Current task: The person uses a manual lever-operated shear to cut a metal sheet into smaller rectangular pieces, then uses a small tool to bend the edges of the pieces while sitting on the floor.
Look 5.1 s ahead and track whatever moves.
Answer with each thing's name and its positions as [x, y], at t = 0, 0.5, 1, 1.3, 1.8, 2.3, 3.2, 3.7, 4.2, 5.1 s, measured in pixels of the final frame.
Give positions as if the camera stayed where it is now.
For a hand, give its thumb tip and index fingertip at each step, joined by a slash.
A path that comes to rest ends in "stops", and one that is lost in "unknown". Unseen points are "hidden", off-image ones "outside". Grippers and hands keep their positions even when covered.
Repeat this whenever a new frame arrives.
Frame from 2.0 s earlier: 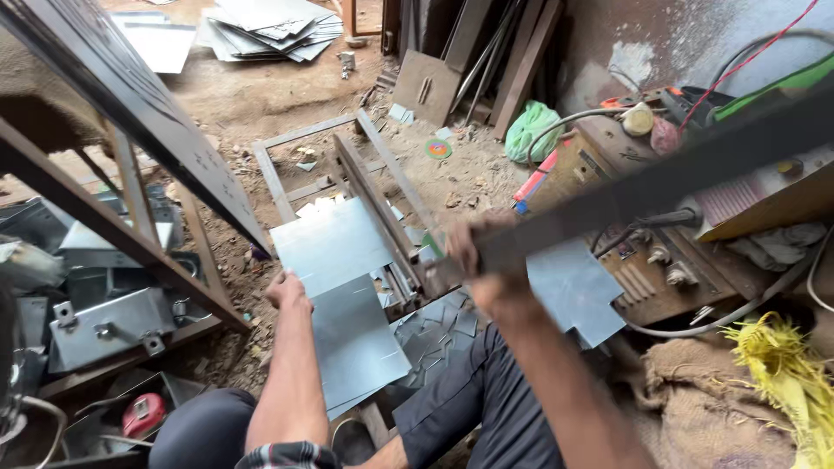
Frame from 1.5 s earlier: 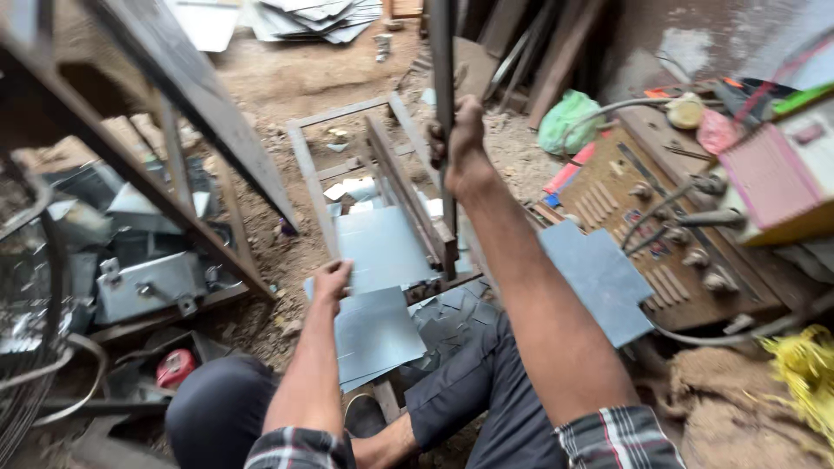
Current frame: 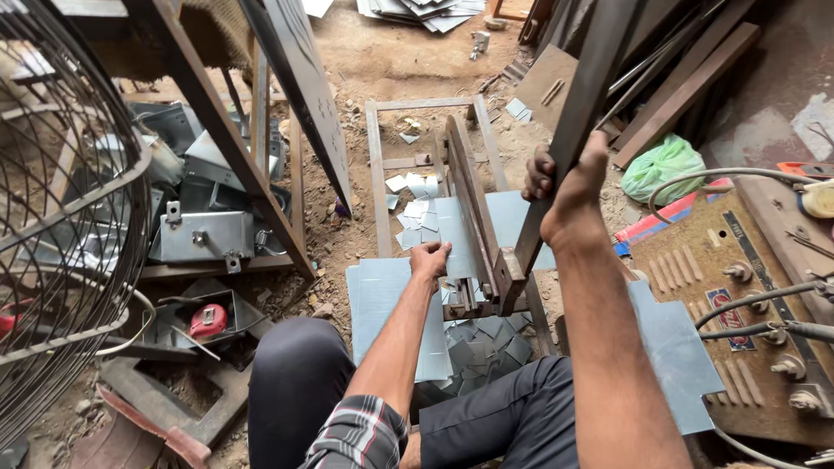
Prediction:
galvanized metal sheet with corner cuts: [485, 234] [492, 230] [494, 228] [494, 225] [494, 228] [497, 228] [498, 218] [498, 214] [487, 220] [467, 269]
long steel shear lever: [569, 137] [579, 131] [578, 134] [574, 138] [572, 136] [589, 126] [583, 386] [591, 374] [564, 151] [565, 172]
left hand: [449, 243]/[445, 245] [450, 239]/[444, 241] [452, 237]/[444, 238] [451, 236]/[442, 237] [450, 237]/[442, 239] [452, 237]/[444, 241] [454, 229]/[445, 232] [454, 229]/[446, 233] [449, 238]/[440, 243] [428, 249]/[419, 246]
right hand: [588, 127]/[559, 166] [586, 127]/[561, 172] [588, 130]/[561, 172] [586, 128]/[558, 171] [582, 128]/[556, 174] [586, 146]/[564, 189] [646, 390]/[610, 416] [630, 346]/[604, 384] [598, 134]/[574, 148] [601, 138]/[577, 153]

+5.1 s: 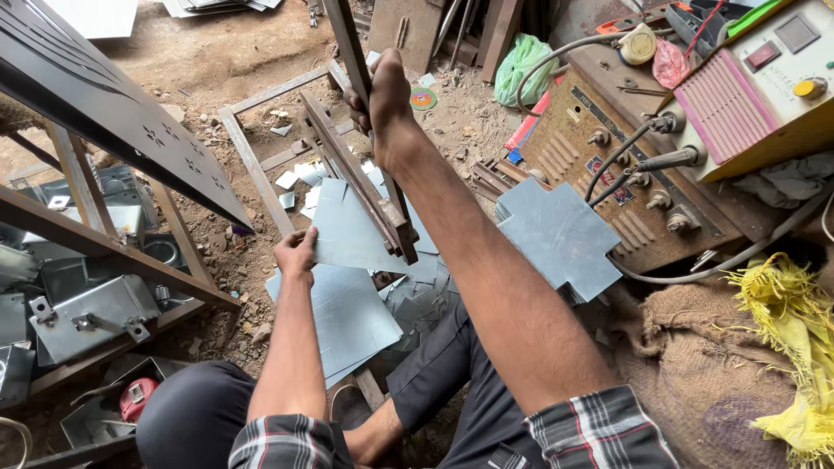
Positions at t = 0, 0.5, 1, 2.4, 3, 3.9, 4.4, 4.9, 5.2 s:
galvanized metal sheet with corner cuts: [365, 232] [349, 236] [332, 234] [328, 226] [330, 224] [329, 219] [338, 220] [357, 215] [362, 213]
long steel shear lever: [369, 104] [359, 106] [362, 112] [347, 69] [346, 70] [508, 232] [321, 49] [341, 75] [356, 86]
left hand: [317, 231]/[310, 232] [331, 246]/[325, 247] [292, 239]/[302, 240] [302, 215]/[296, 220] [302, 214]/[296, 220] [302, 235]/[302, 239] [320, 233]/[320, 234] [335, 228]/[332, 228] [342, 229]/[339, 231]
right hand: [384, 59]/[367, 82] [380, 57]/[352, 78] [371, 56]/[356, 78] [365, 51]/[359, 90] [361, 51]/[358, 92] [461, 184]/[456, 235] [344, 44]/[332, 81] [355, 77]/[357, 89] [380, 80]/[356, 105]

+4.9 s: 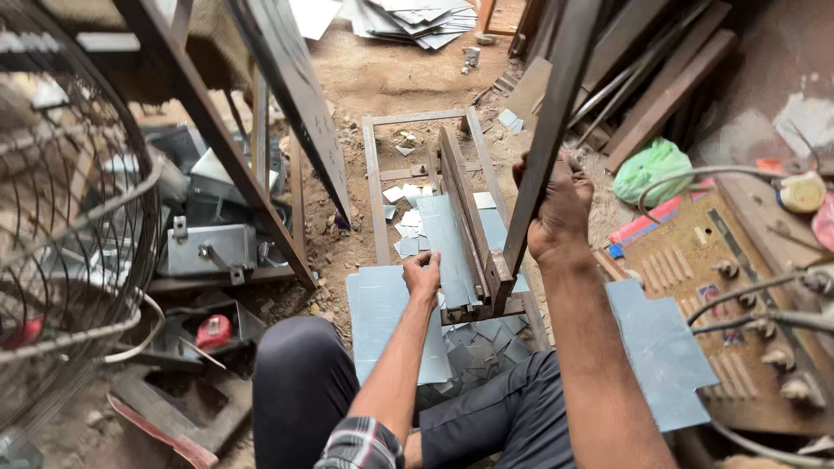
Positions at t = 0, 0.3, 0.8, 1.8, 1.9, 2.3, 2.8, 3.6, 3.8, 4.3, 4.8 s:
long steel shear lever: [545, 141] [557, 155] [551, 186] [551, 186] [551, 186] [551, 186] [551, 186] [550, 133] [561, 136] [547, 145] [554, 134]
left hand: [437, 254]/[432, 252] [442, 257]/[437, 257] [441, 255]/[438, 255] [441, 260]/[436, 259] [443, 262]/[431, 253] [444, 264]/[433, 248] [442, 269]/[433, 262] [444, 259]/[440, 270] [446, 260]/[442, 272] [445, 258]/[442, 268] [446, 256]/[443, 265]
right hand: [550, 145]/[546, 154] [575, 156]/[541, 167] [555, 235]/[553, 217] [558, 428]/[570, 412] [550, 459]/[544, 417] outside/[559, 452] outside/[562, 428] [584, 128]/[523, 158] [599, 140]/[535, 172] [593, 135]/[531, 170] [594, 132]/[533, 170]

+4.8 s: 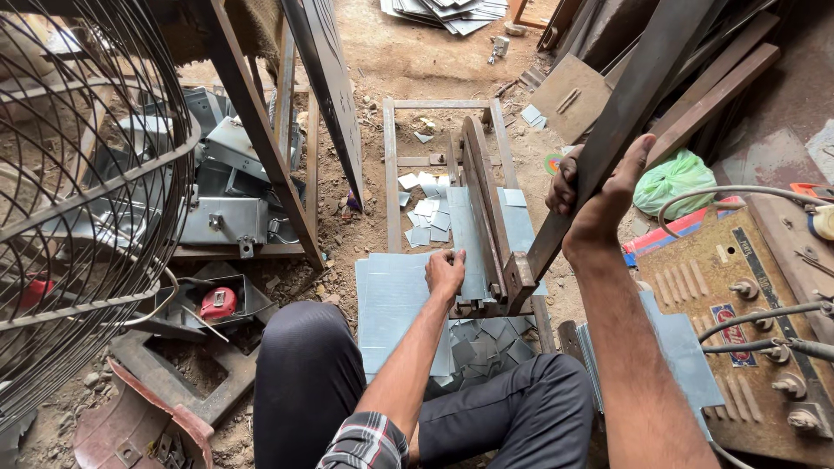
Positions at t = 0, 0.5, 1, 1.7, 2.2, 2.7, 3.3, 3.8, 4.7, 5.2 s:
galvanized metal sheet with corner cuts: [490, 244] [496, 244] [496, 241] [491, 243] [492, 248] [478, 262] [435, 249] [430, 237] [425, 225] [424, 224]
long steel shear lever: [614, 137] [619, 132] [599, 442] [588, 145] [585, 144] [587, 156] [587, 142] [606, 131] [605, 125] [596, 141]
left hand: [462, 251]/[457, 259] [466, 253]/[449, 261] [464, 255]/[437, 260] [463, 267]/[454, 273] [464, 269]/[455, 273] [446, 273]/[436, 279] [408, 220]/[393, 213] [386, 205]/[384, 211] [396, 204]/[380, 210] [396, 203]/[381, 206]
right hand: [656, 139]/[580, 172] [639, 110]/[596, 157] outside [626, 100]/[597, 128] [618, 103]/[571, 115] [620, 103]/[592, 123] [617, 104]/[586, 112] [628, 95]/[602, 114] stops

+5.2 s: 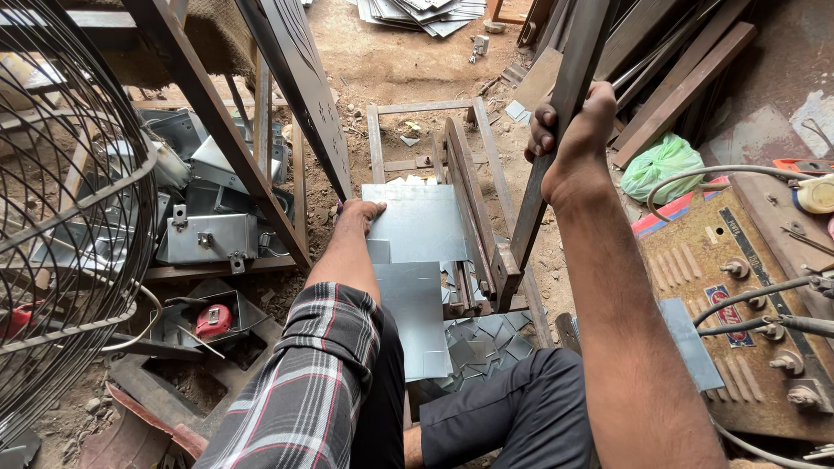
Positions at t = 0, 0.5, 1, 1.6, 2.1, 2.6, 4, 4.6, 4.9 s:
galvanized metal sheet with corner cuts: [414, 224] [414, 224] [418, 228] [472, 243] [491, 222] stops
long steel shear lever: [556, 130] [579, 384] [642, 132] [562, 125] [566, 123] [566, 124] [559, 129] [564, 111] [562, 122]
left hand: [385, 206]/[371, 210] [386, 205]/[373, 209] [382, 210]/[373, 213] [430, 229]/[422, 229] [446, 207]/[436, 211] stops
right hand: [589, 86]/[563, 109] [618, 226]/[584, 259] [625, 132]/[598, 174] [621, 63]/[558, 103] [629, 64]/[566, 113] [625, 67]/[564, 110] [621, 63]/[561, 104] stops

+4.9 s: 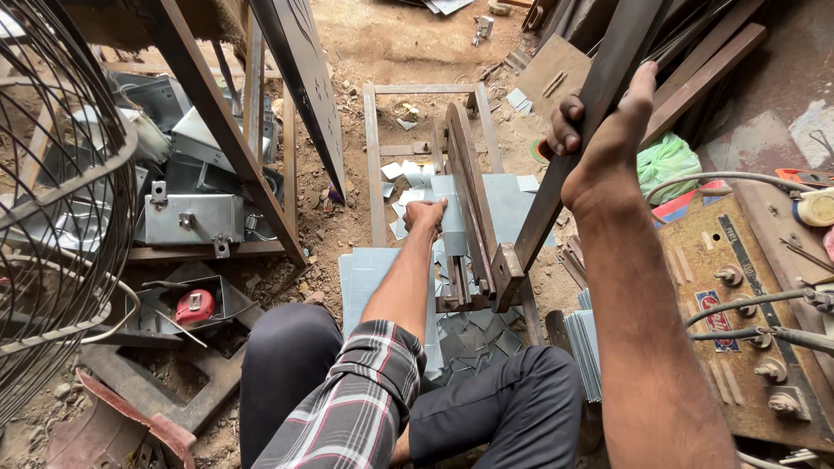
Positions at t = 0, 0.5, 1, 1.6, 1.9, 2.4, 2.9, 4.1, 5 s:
galvanized metal sheet with corner cuts: [489, 215] [490, 212] [492, 212] [496, 219] [501, 219] [493, 215] [494, 212] [424, 262] [386, 290]
long steel shear lever: [588, 124] [592, 120] [663, 124] [678, 280] [579, 407] [566, 415] [686, 319] [518, 126] [518, 126]
left hand: [447, 201]/[437, 206] [444, 199]/[434, 205] [447, 201]/[437, 205] [445, 208]/[435, 214] [451, 205]/[430, 215] [449, 202]/[435, 209] [444, 201]/[433, 206] [399, 204]/[386, 204] [385, 213]/[377, 218]
right hand: [657, 61]/[589, 104] [656, 56]/[590, 100] [664, 138]/[610, 192] [709, 275]/[637, 319] [689, 338]/[633, 377] outside [724, 291]/[655, 288] [556, 368]/[541, 348] [443, 356]/[442, 349]

